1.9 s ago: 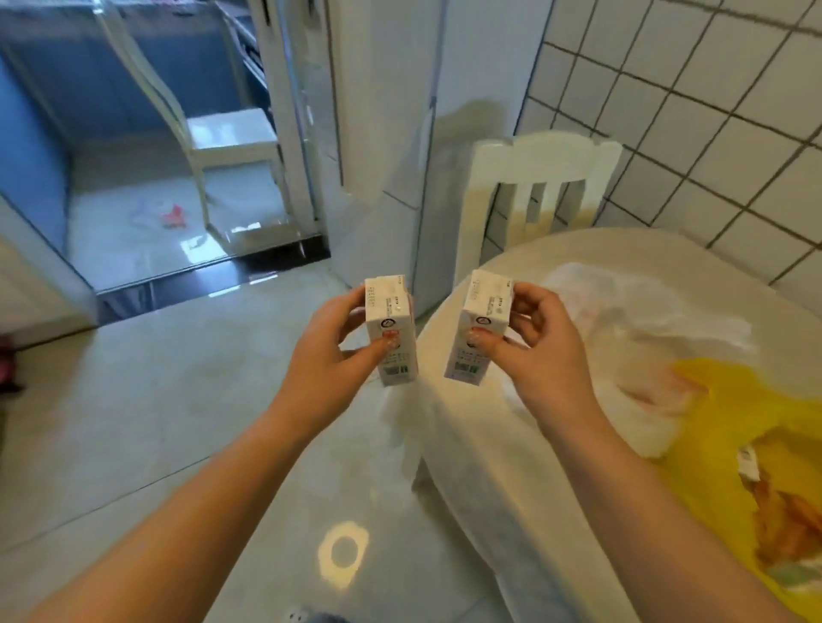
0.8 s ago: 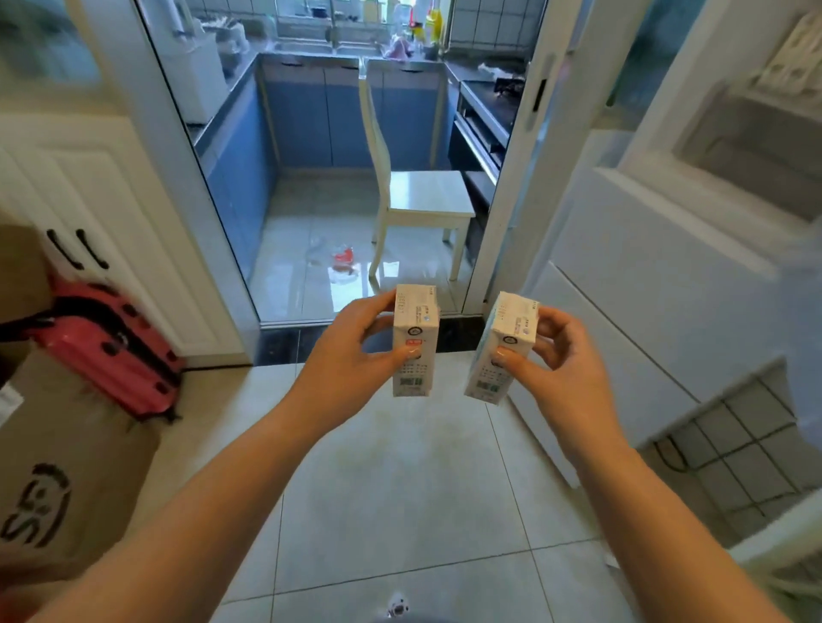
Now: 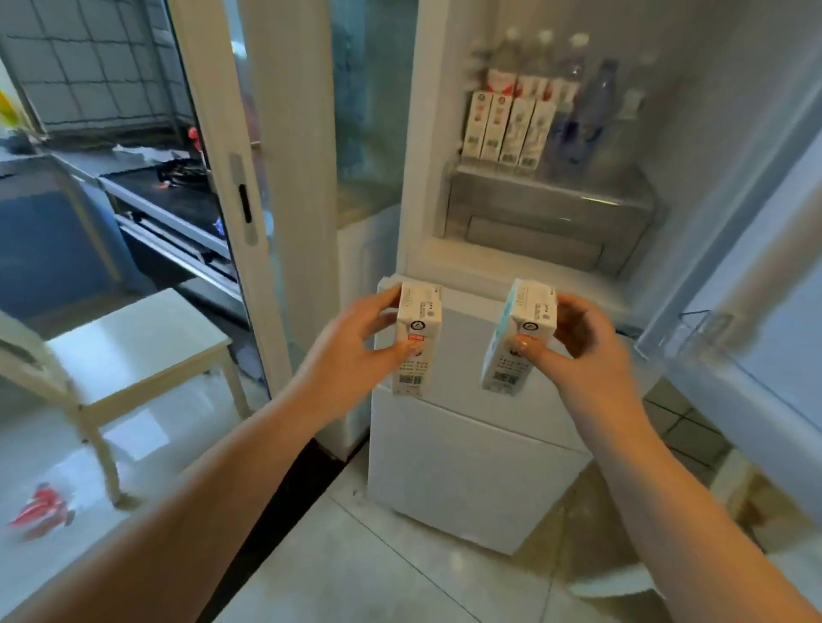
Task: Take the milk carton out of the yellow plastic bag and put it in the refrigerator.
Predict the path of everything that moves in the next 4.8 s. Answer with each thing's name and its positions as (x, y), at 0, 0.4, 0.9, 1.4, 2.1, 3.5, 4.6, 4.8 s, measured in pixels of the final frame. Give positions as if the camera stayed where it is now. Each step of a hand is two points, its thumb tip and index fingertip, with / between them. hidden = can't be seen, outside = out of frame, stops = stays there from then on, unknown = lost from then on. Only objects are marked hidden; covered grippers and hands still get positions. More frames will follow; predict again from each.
small white milk carton: (416, 338) (489, 204) (554, 119) (574, 133) (576, 143) (561, 131) hidden hidden
small white milk carton: (519, 337) (551, 217) (588, 127) (597, 145) (598, 142) (580, 133) hidden hidden
left hand: (417, 343)/(419, 287) (490, 207)/(494, 163) (553, 125)/(560, 86) (578, 139)/(586, 105) (557, 172)/(576, 106) (545, 161)/(556, 111) (503, 417)/(535, 389) (545, 544)/(588, 522)
right hand: (514, 341)/(541, 296) (548, 217)/(576, 181) (586, 121)/(610, 96) (598, 137)/(612, 114) (585, 165)/(606, 112) (570, 156)/(599, 112) (546, 449)/(602, 419) outside/(685, 616)

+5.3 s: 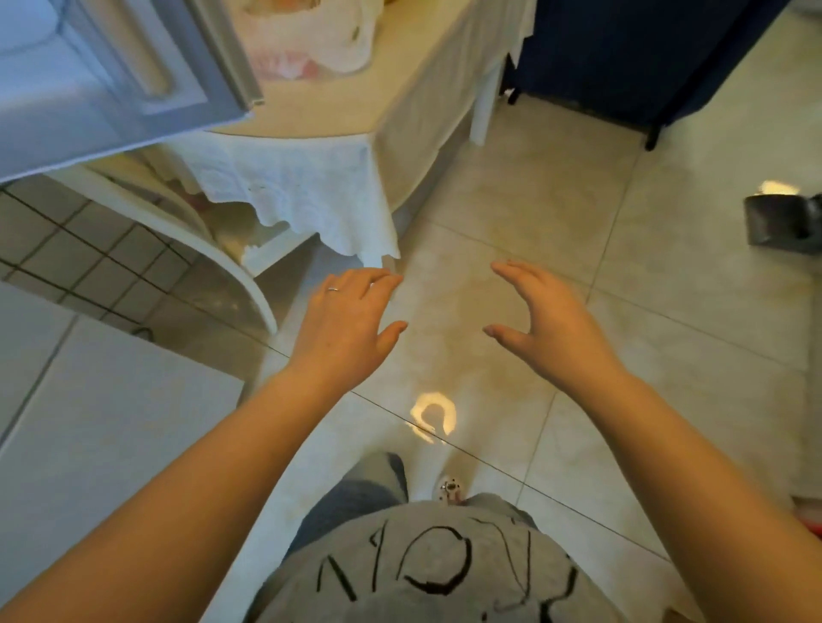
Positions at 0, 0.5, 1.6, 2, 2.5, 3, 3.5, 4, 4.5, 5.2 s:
left hand: (400, 322)/(391, 275) (454, 156)/(445, 123) outside outside outside outside outside outside outside outside
right hand: (484, 329)/(492, 263) (522, 152)/(525, 102) outside outside outside outside outside outside outside outside

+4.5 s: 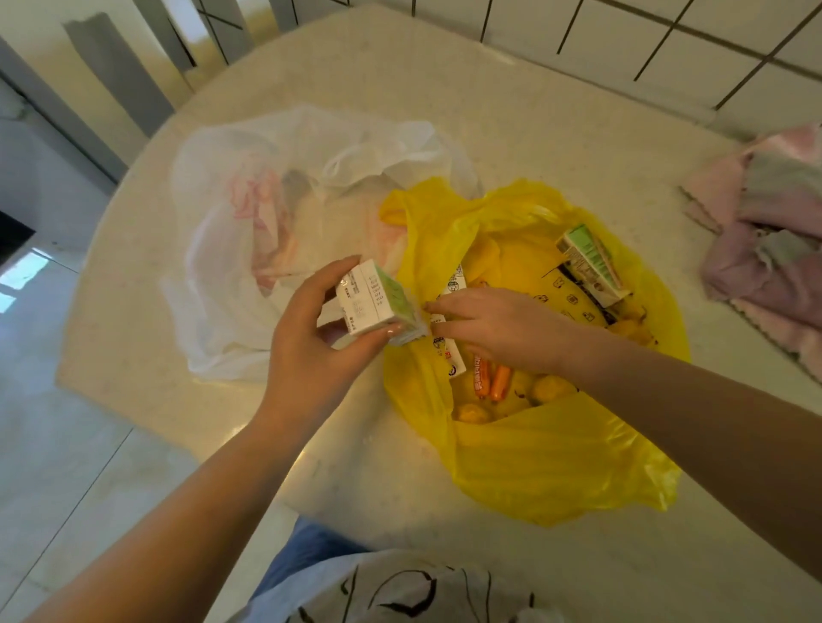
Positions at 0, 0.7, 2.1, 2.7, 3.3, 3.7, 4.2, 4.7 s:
small white milk carton: (381, 303) (381, 326) (398, 326) (406, 328) (188, 449) outside hidden outside
small white milk carton: (448, 349) (441, 347) (448, 335) (466, 356) (257, 464) hidden hidden hidden
left hand: (395, 326)/(361, 259) (394, 345)/(371, 282) (419, 349)/(397, 285) (425, 350)/(406, 283) (214, 455)/(143, 407) outside unknown
right hand: (477, 346)/(436, 328) (472, 352)/(429, 335) (448, 353)/(471, 314) (448, 385)/(458, 313) (276, 442)/(275, 351) outside unknown

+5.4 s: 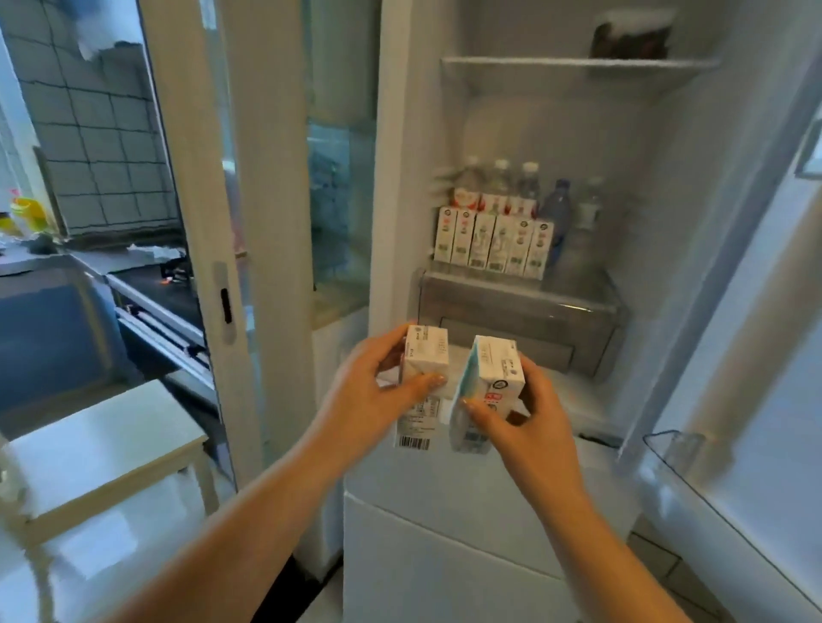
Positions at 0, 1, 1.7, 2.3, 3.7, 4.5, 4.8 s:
small white milk carton: (421, 385) (563, 251) (576, 268) (573, 266) (564, 257) (564, 257) hidden
small white milk carton: (485, 392) (606, 258) (600, 270) (596, 268) (587, 262) (587, 262) hidden
left hand: (438, 378)/(427, 325) (575, 233)/(571, 211) (580, 262)/(579, 224) (561, 277)/(570, 227) (539, 265)/(544, 230) (508, 480)/(531, 437) outside
right hand: (462, 402)/(501, 351) (588, 244)/(615, 231) (577, 262)/(601, 239) (579, 272)/(592, 244) (577, 262)/(601, 234) (536, 505)/(585, 470) outside

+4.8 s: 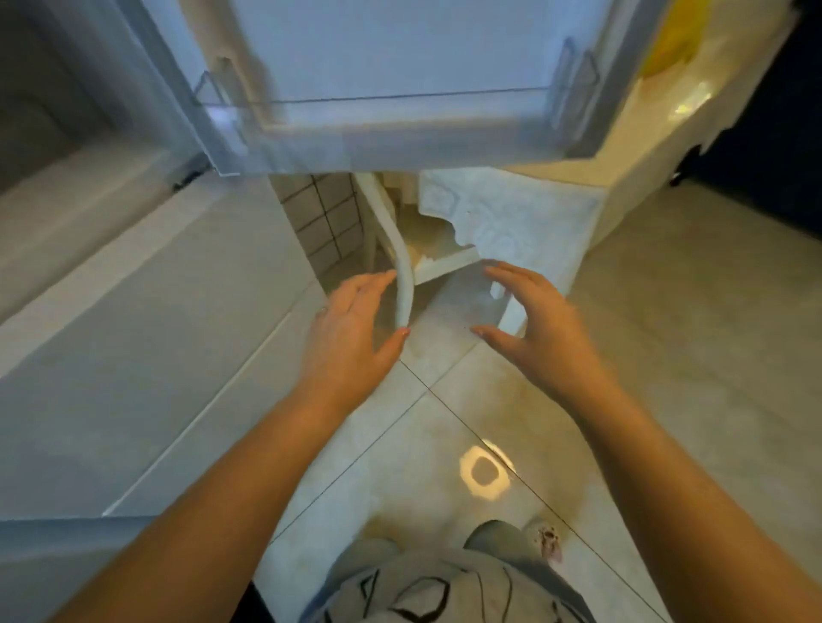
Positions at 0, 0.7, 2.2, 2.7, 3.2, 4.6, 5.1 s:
small white milk carton: hidden hidden outside (619, 3) (586, 49) (606, 12) (602, 20)
left hand: (406, 329)/(392, 271) (722, 262)/(711, 218) (678, 15)/(650, 3) (634, 21)/(616, 2) (596, 61)/(586, 38) outside outside
right hand: (471, 330)/(482, 267) (809, 280)/outside outside outside (608, 27)/(585, 24) (624, 1)/outside outside

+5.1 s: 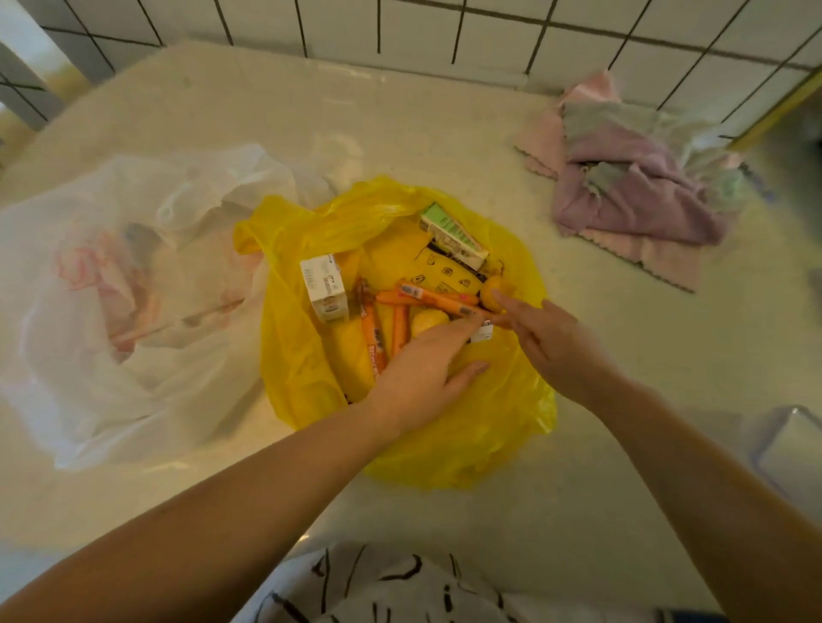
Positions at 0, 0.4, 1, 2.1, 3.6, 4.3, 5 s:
small white milk carton: (325, 288) (325, 288) (325, 288) (325, 288) (269, 290) outside hidden
small white milk carton: hidden hidden (479, 386) (464, 320) (336, 274) outside hidden
left hand: (486, 359)/(485, 309) (523, 407)/(521, 365) (500, 462)/(506, 419) (433, 354)/(407, 284) (272, 308)/(238, 239) unknown
right hand: (513, 324)/(493, 292) (536, 352)/(503, 332) (538, 412)/(512, 397) (476, 342)/(483, 284) (342, 306)/(329, 237) outside unknown

